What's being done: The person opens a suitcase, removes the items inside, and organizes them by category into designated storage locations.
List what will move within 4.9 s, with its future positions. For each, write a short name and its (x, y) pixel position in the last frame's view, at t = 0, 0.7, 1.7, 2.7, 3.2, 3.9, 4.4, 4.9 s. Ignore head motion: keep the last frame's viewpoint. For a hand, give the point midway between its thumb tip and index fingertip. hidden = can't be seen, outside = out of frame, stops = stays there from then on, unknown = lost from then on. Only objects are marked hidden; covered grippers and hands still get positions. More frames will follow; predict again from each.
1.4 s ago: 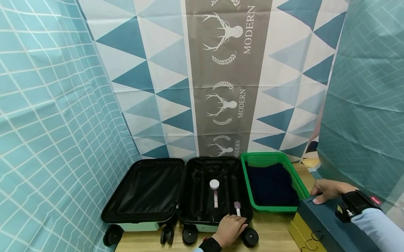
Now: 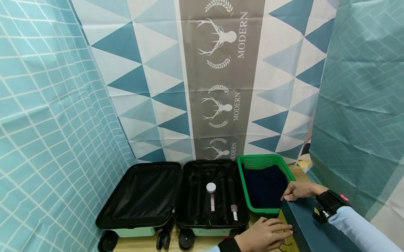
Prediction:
dark blue drawer: (293, 227) (278, 226) stops
pink cosmetic tube: (213, 203) (213, 203) (213, 203) (213, 203) (213, 200) (213, 195) (231, 191) (257, 184)
left hand: (287, 242) (265, 240) (244, 190) (226, 205) unknown

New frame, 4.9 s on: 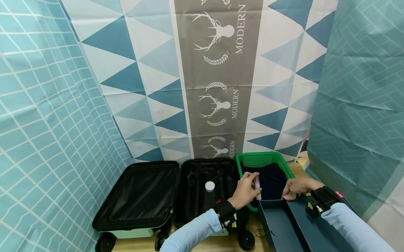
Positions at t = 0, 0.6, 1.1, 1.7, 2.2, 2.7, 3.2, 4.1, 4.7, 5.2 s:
dark blue drawer: (280, 227) (280, 227) (280, 227) (280, 227) (280, 227) (284, 228) (292, 227) stops
pink cosmetic tube: (258, 188) (285, 221) (285, 231) (284, 244) hidden hidden hidden hidden hidden hidden
left hand: (259, 182) (286, 215) unknown

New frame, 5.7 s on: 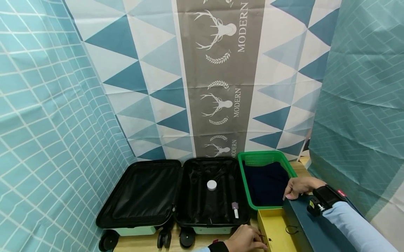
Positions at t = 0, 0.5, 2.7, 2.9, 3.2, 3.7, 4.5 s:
mauve bottle with white cap: (235, 209) (235, 209) (237, 212) (236, 211) (233, 203) (257, 191) hidden
left hand: (263, 251) (261, 226) (238, 205) (238, 203) (239, 199) (257, 194) (283, 243)

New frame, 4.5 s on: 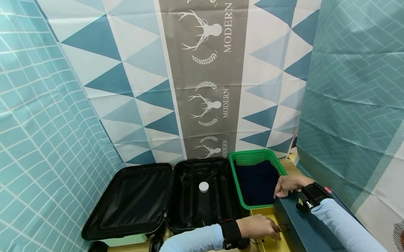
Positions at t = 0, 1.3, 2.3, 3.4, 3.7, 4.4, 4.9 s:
yellow drawer: (271, 238) (270, 230) (277, 229) stops
yellow drawer: hidden hidden hidden hidden (275, 234) (267, 234) (265, 233)
left hand: (275, 242) (264, 238) (274, 230) unknown

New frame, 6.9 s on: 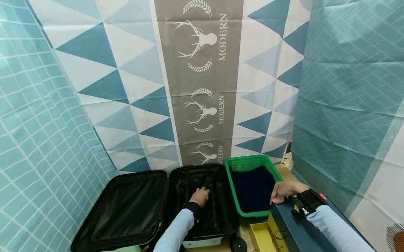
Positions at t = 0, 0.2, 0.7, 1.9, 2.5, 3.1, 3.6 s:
yellow drawer: (263, 238) (263, 238) (263, 238) (263, 238) (266, 238) (267, 238) (273, 240)
small round white jar: (203, 191) (216, 192) (262, 221) (272, 248) (273, 249) (273, 249) hidden
left hand: (206, 198) (216, 194) (262, 227) outside (265, 244) (268, 242) (276, 243)

